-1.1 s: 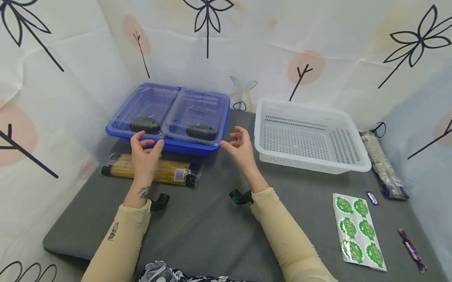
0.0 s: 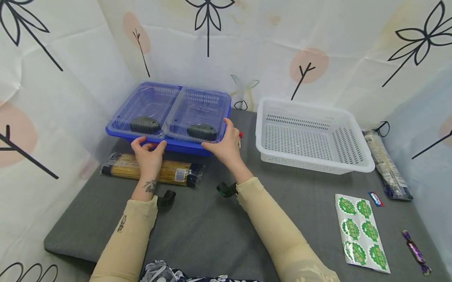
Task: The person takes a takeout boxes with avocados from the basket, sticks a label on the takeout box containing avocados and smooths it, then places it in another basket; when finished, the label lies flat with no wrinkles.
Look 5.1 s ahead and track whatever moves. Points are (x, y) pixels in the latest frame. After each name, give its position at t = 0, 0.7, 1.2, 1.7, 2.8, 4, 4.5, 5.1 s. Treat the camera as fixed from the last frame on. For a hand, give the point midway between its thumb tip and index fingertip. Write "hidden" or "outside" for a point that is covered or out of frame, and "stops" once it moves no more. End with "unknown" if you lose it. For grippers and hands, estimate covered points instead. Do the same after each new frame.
clear takeout box with avocado: (198, 116) (198, 116) (198, 116) (198, 114) (209, 113) (251, 212) (259, 210) (259, 204)
left hand: (151, 138) (151, 139) (151, 139) (151, 139) (151, 138) (152, 138) (152, 138) (219, 192)
right hand: (210, 129) (206, 122) (205, 128) (204, 126) (221, 140) (272, 246) (270, 242) (269, 235)

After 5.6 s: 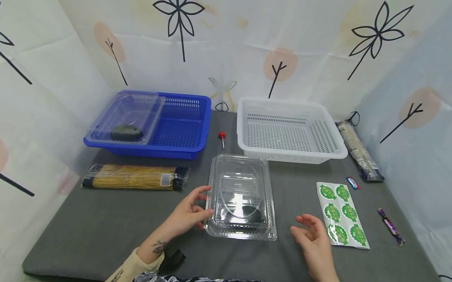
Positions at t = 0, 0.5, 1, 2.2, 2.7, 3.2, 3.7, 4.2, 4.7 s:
white sheet of green labels: (342, 215) (342, 215) (340, 210) (330, 176) (282, 166) (275, 171) (285, 174) (323, 194) (320, 202)
round green label: (327, 192) (327, 192) (327, 192) (293, 169) (244, 167) (237, 175) (228, 172) (219, 171) (220, 173)
left hand: (209, 199) (209, 201) (209, 203) (200, 184) (228, 181) (228, 187) (211, 177) (203, 175) (205, 177)

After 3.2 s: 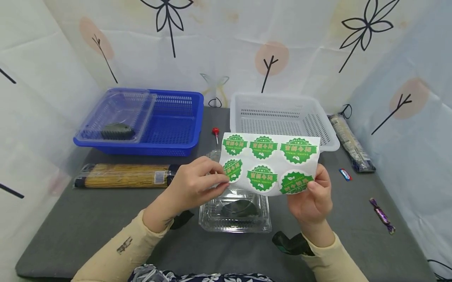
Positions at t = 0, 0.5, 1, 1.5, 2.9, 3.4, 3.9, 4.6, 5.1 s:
white sheet of green labels: (270, 163) (280, 166) (318, 186) (314, 193) stops
round green label: (232, 170) (222, 168) (214, 167) (215, 169) (232, 166) (234, 179) stops
left hand: (224, 182) (206, 172) (198, 172) (199, 173) (219, 177) (223, 189) (225, 194) (225, 196) (208, 184)
right hand: (303, 180) (317, 177) (346, 197) unknown

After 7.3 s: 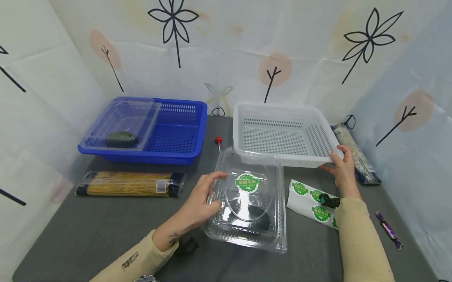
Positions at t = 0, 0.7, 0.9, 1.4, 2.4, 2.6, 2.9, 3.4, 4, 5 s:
clear takeout box with avocado: (246, 199) (269, 163) (278, 148) (294, 129) (299, 133) (298, 134) (299, 135) (300, 137) (297, 137) (297, 137)
round green label: (247, 183) (269, 146) (277, 132) (291, 112) (297, 121) (297, 123) (296, 125) stops
left hand: (218, 191) (238, 152) (249, 139) (269, 116) (280, 120) (278, 125) (279, 128) (281, 128) (274, 127) (102, 159)

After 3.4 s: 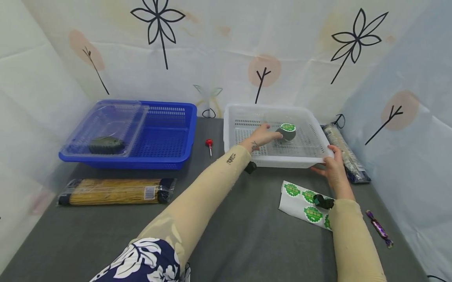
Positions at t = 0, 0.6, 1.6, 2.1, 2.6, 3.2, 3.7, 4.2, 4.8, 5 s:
left hand: (272, 130) (264, 129) (86, 166) (78, 160) stops
right hand: (322, 152) (323, 152) (322, 153) (322, 152) (331, 143) (222, 98) (143, 111) (113, 125) (116, 127) (121, 126)

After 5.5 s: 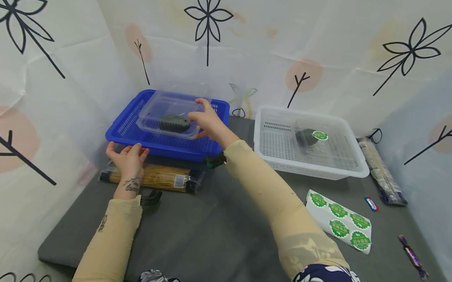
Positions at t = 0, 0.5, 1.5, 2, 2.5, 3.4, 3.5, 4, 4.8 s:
clear takeout box with avocado: (174, 112) (210, 121) (251, 207) (254, 204) (254, 204) (254, 203) (254, 203) (254, 202) (263, 213)
white sheet of green labels: (339, 221) (339, 221) (339, 221) (339, 221) (339, 221) (339, 221) (346, 220) (352, 213) (382, 193)
left hand: (122, 141) (122, 141) (122, 141) (128, 145) (219, 195) (224, 203) (224, 203) (224, 199) (290, 195)
right hand: (188, 108) (231, 123) (280, 217) (278, 215) (278, 213) (370, 230) (366, 230) (366, 212) (378, 181)

